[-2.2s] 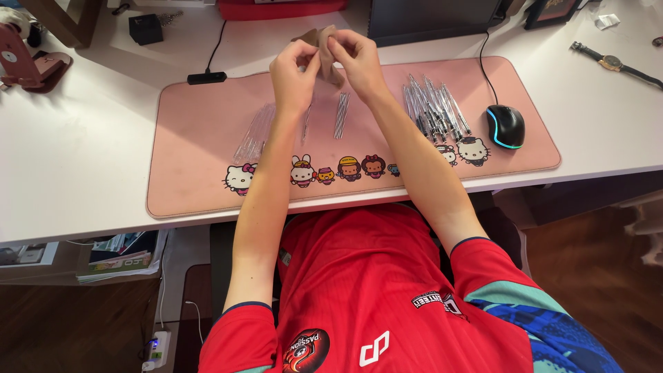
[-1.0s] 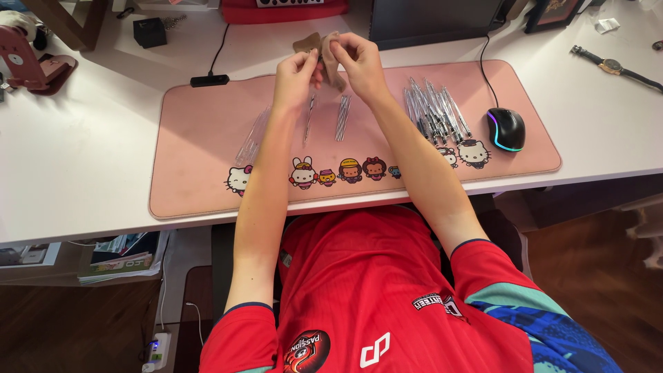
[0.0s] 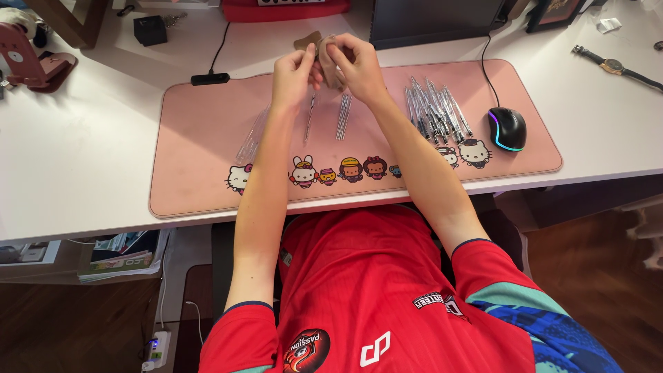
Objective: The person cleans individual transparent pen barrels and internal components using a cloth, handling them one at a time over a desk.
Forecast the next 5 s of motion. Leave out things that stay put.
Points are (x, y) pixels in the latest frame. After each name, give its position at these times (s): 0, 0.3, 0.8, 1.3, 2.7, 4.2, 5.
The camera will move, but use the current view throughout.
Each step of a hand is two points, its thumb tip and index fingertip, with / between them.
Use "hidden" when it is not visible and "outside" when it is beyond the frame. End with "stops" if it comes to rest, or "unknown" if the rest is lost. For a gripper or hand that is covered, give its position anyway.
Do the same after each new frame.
small black pen part: hidden hidden hidden (316, 45) hidden (292, 23) (310, 30)
left hand: (314, 44)/(320, 69) (319, 49)/(318, 59) (316, 44)/(318, 61) (323, 49)/(321, 48) (327, 57)/(324, 60) (286, 32)/(287, 39) (300, 44)/(299, 50)
right hand: (329, 46)/(327, 53) (333, 43)/(328, 50) (331, 45)/(327, 50) (335, 42)/(335, 58) (339, 36)/(336, 47) (344, 17)/(348, 30) (315, 54)/(314, 49)

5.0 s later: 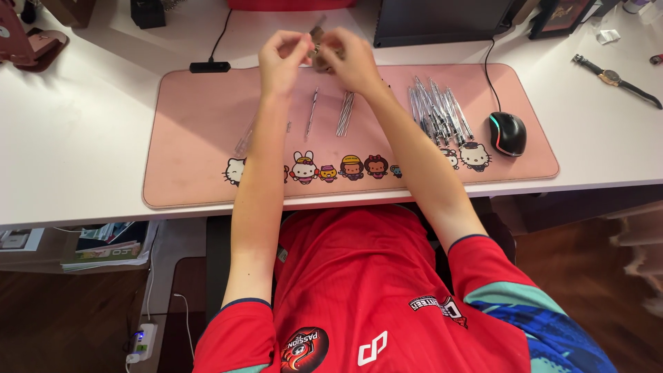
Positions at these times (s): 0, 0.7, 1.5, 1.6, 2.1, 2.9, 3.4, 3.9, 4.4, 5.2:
small black pen part: (319, 23) (336, 24) (355, 26) (355, 23) (357, 30) (355, 47) (355, 47) (353, 48) (345, 56) (341, 58)
clear pen barrel with refill: (311, 114) (311, 114) (321, 101) (323, 99) (330, 91) (336, 94) (337, 92) (336, 91) (331, 92) (328, 93)
left hand: (309, 36)/(307, 43) (329, 77)/(318, 81) (322, 92)/(316, 94) (323, 88)/(316, 95) (340, 67)/(337, 62) (348, 69)/(349, 67) (347, 68)/(349, 67) (347, 66)/(350, 66) (340, 61)/(346, 63) (337, 60)/(341, 60)
right hand: (322, 48)/(321, 43) (364, 26)/(361, 33) (368, 27)/(367, 28) (369, 28)/(365, 24) (370, 24)/(367, 25) (362, 26)/(361, 29) (361, 26)/(362, 31) (358, 28)/(359, 33) (343, 39)/(347, 46) (340, 43)/(344, 54)

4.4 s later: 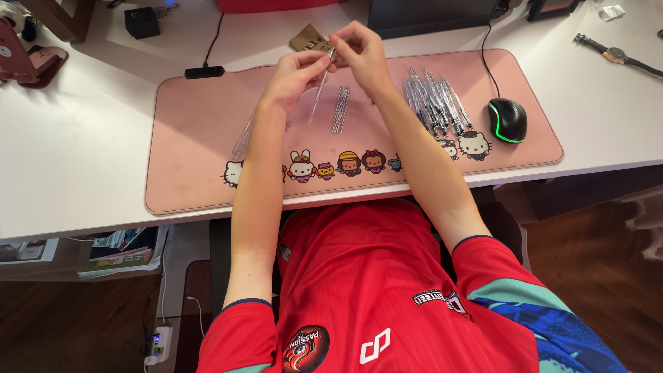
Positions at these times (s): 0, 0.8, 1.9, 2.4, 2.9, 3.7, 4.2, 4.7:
small black pen part: (333, 53) (328, 55) (330, 29) (332, 29) (361, 26) (304, 47) (308, 63) (319, 65)
clear pen barrel with refill: (320, 90) (317, 92) (320, 61) (322, 63) (329, 35) (279, 34) (293, 47) (298, 47)
left hand: (329, 59)/(335, 60) (326, 58)/(330, 57) (325, 52)/(331, 54) (328, 50)/(334, 51) (268, 21)/(314, 35) (259, 19)/(269, 22) (281, 26)/(295, 37) (279, 25)/(291, 35)
right hand: (329, 37)/(334, 43) (327, 40)/(331, 52) (322, 41)/(326, 17) (327, 40)/(327, 18) (347, 25)/(356, 10) (312, 49)/(303, 44) (304, 71)/(292, 59) (328, 47)/(298, 56)

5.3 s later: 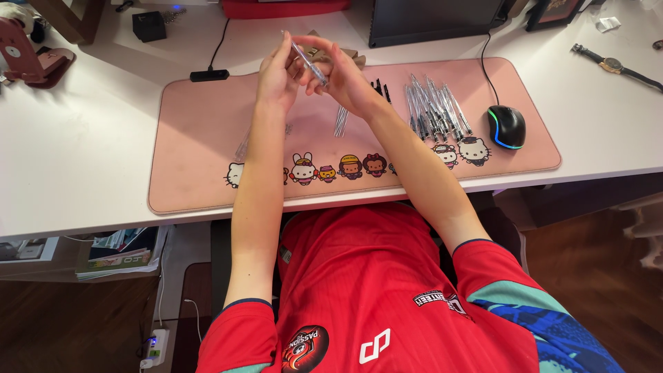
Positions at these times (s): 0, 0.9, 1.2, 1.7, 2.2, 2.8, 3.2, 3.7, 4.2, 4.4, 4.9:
small black pen part: (322, 80) (300, 64) (309, 34) (334, 31) (362, 28) (384, 24) (348, 49) (304, 81) (311, 61) (314, 68) (325, 69)
clear pen barrel with refill: (306, 59) (327, 48) (341, 28) (299, 41) (333, 54) (348, 35) (316, 41) (294, 60) (298, 54) (302, 59) (308, 58)
left hand: (287, 33)/(300, 43) (288, 31)/(327, 45) (262, 24)/(313, 28) (295, 33)/(308, 47) (309, 40)/(331, 52) (283, 29)/(315, 41) (286, 35)/(287, 30) (277, 33)/(288, 39) (283, 38)/(288, 44) stops
right hand: (335, 44)/(295, 40) (362, 22)/(353, 32) (382, 15)/(372, 24) (341, 32)/(326, 46) (354, 25)/(346, 38) (379, 13)/(366, 26) (338, 40)/(339, 43) (303, 86)/(290, 65) (315, 57)/(298, 55) (318, 56)/(295, 53) (331, 45)/(304, 59)

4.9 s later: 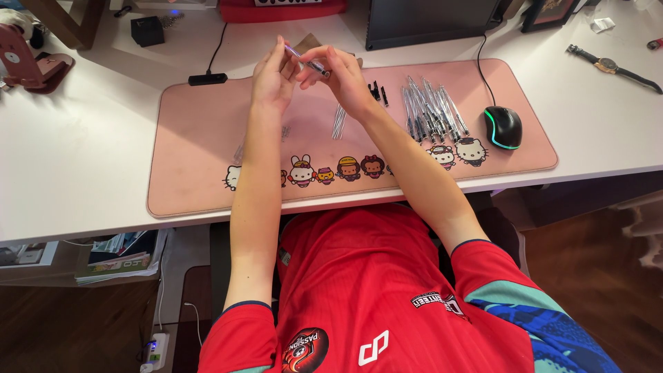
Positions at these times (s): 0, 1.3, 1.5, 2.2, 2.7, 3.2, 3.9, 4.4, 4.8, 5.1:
brown cloth: (313, 47) (313, 47) (313, 47) (313, 47) (303, 45) (310, 42) (329, 43) (306, 31) (306, 37) (310, 36)
clear pen barrel with refill: (306, 60) (419, 81) (434, 100) hidden hidden hidden hidden hidden hidden hidden
clear empty pen barrel: hidden hidden hidden hidden hidden hidden (254, 44) (288, 52) (312, 58) (310, 58)
left hand: (280, 38)/(287, 45) (294, 31)/(312, 50) (293, 31)/(309, 52) (262, 64)/(255, 68) (239, 131)/(237, 137) (242, 131)/(235, 132) (245, 60)/(245, 65) (308, 54)/(306, 57) (313, 58)/(306, 59) (316, 58)/(306, 62)
right hand: (328, 47)/(302, 62) (432, 93)/(432, 96) (441, 104)/(441, 105) (361, 84)/(365, 76) (313, 73)/(312, 70) (343, 23)/(341, 22) (340, 33)/(337, 32) (318, 43)/(310, 44) (325, 35)/(319, 39) (328, 36)/(318, 40)

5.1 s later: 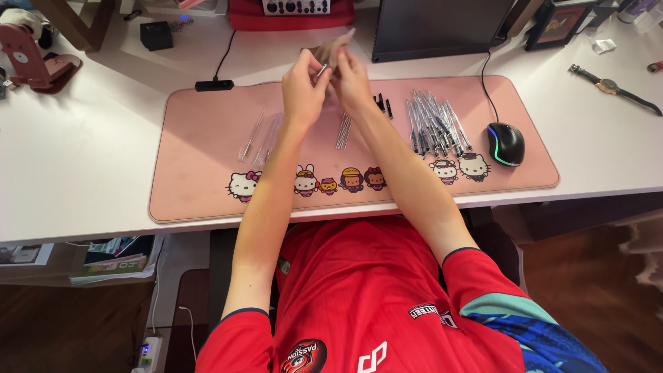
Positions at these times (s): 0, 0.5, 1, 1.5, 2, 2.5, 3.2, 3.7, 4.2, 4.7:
clear empty pen barrel: (322, 70) (338, 77) (343, 80) (344, 70) (335, 68) (344, 75) (337, 76) (332, 80) (334, 81) (324, 74)
left hand: (327, 70)/(318, 74) (339, 80)/(333, 85) (344, 81)/(336, 93) (340, 72)/(337, 83) (334, 71)/(327, 77) (344, 80)/(339, 85) (352, 75)/(340, 67) (336, 78)/(338, 77) (339, 76)/(339, 78) (335, 67)/(340, 58)
right hand: (339, 49)/(330, 51) (354, 46)/(340, 51) (357, 43)/(345, 54) (351, 45)/(340, 47) (357, 39)/(346, 58) (363, 42)/(349, 51) (353, 44)/(343, 44) (351, 42)/(338, 53) (355, 43)/(345, 54) (346, 43)/(349, 70)

